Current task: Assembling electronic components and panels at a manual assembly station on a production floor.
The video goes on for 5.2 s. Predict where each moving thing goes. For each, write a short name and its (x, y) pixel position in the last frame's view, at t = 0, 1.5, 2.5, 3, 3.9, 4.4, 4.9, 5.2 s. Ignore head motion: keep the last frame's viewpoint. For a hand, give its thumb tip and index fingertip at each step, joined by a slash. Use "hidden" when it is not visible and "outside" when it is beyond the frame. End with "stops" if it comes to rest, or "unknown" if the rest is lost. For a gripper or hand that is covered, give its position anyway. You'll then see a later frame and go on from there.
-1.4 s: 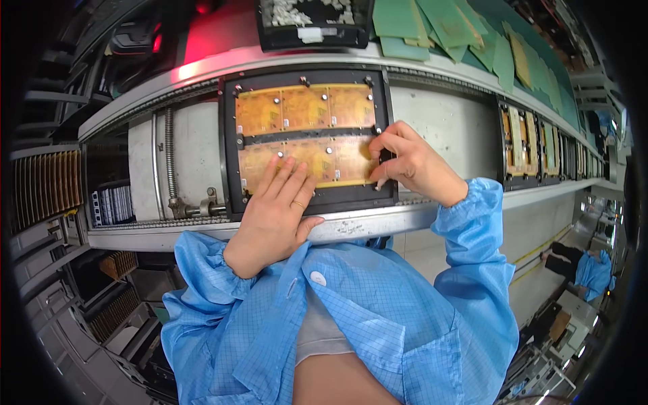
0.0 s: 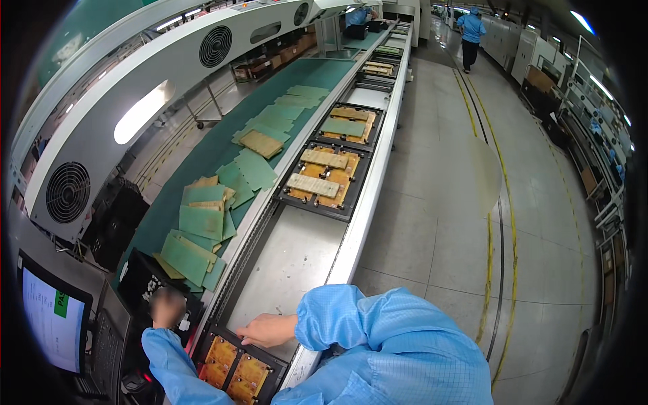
left hand: (177, 299)/(168, 299) (229, 368)/(227, 365) (232, 386)/(239, 386) (228, 386)/(237, 382) (200, 356)/(200, 348) (181, 334)/(178, 334) (218, 390)/(215, 393) (203, 402)/(203, 403)
right hand: (244, 345)/(245, 336) (252, 319)/(253, 319) (246, 372)/(231, 374) (240, 370)/(232, 372) (250, 365)/(245, 367) (263, 326)/(259, 324) (262, 332)/(261, 333) (202, 313)/(189, 324)

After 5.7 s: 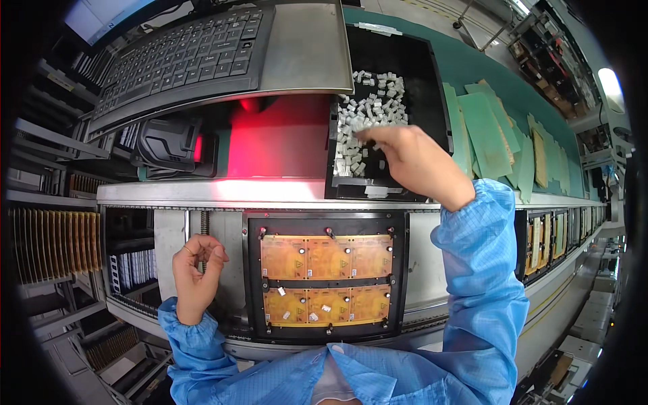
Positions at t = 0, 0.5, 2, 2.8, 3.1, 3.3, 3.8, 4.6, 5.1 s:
small white connector: (326, 308) (326, 308) (336, 306) (400, 249) (395, 233) (394, 229) (408, 229) (408, 229) (383, 231)
small white connector: (281, 292) (281, 292) (281, 292) (289, 289) (304, 273) (314, 262) (340, 233) (341, 231) (339, 237)
small white connector: hidden (225, 248) (284, 237) (298, 245) stops
left hand: (220, 246)/(219, 249) (228, 249)/(228, 245) (280, 236)/(286, 227) (288, 288)/(291, 281) (290, 280)/(291, 272) (300, 255)/(305, 241) (333, 232)/(333, 222) (333, 232)/(335, 227) (329, 237)/(335, 231)
right hand: (387, 148)/(365, 144) (374, 133)/(366, 117) (343, 306)/(338, 296) (407, 248)/(400, 239) (400, 233)/(393, 226) (402, 229)/(395, 222) (414, 230)/(407, 221) (414, 232)/(410, 223) (390, 231)/(386, 225)

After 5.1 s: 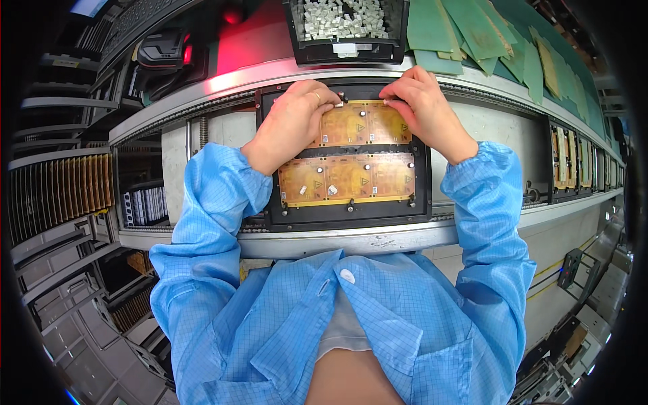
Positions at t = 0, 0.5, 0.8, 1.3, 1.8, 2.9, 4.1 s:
small white connector: (333, 189) (333, 189) (338, 186) (385, 146) (416, 141) (402, 154) (402, 154)
small white connector: (303, 189) (303, 189) (308, 188) (303, 155) (309, 158) stops
left hand: (329, 107)/(334, 101) (290, 184)/(289, 173) (306, 195)/(305, 183) (300, 163)/(300, 155) (305, 163)/(306, 154) (350, 25)/(342, 19) (334, 142)/(343, 134)
right hand: (394, 102)/(388, 94) (392, 103)/(385, 96) (352, 189)/(345, 176) (394, 156)/(391, 146) (425, 146)/(419, 137) (421, 156)/(416, 135) (447, 142)/(443, 130)

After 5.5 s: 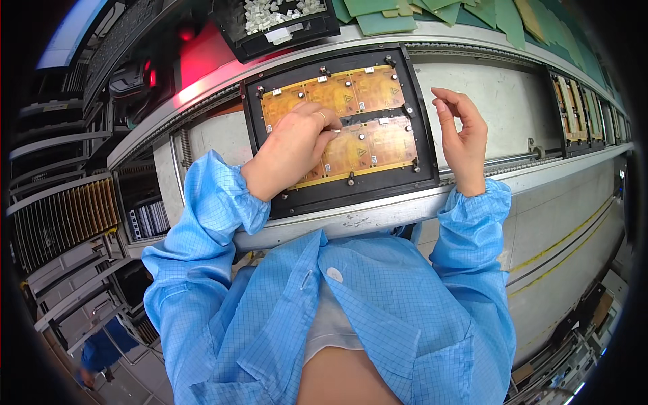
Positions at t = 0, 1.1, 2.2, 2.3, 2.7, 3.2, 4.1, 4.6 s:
green rectangular cover panel: (371, 6) (371, 6) (371, 6) (371, 6) outside (429, 22) (345, 120) (353, 103)
left hand: (331, 134)/(334, 126) (251, 173)/(260, 162) unknown
right hand: (438, 104)/(433, 90) (353, 29)/outside outside outside (356, 19)/outside (473, 50)/(436, 22) (384, 149)/(348, 116) (388, 131)/(350, 102)

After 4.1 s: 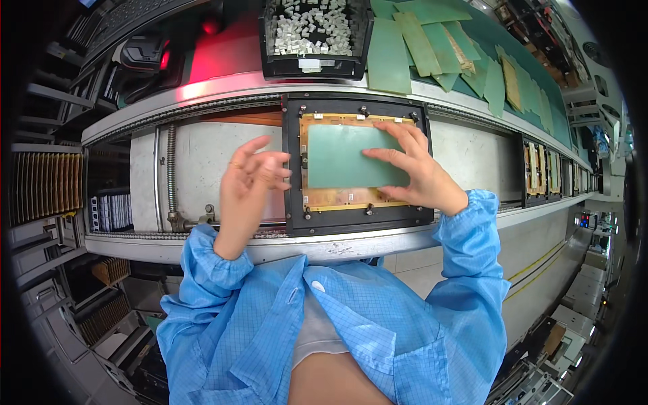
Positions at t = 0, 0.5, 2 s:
black carrier tray with orange circuit boards: (358, 162) (358, 162) (475, 168)
green rectangular cover panel: (356, 156) (360, 141) (471, 148)
left hand: (274, 163)/(273, 142) (239, 170)/(244, 158) (398, 174)/(420, 159)
right hand: (387, 188)/(369, 154) (391, 173)/(368, 141) (382, 246)/(380, 232)

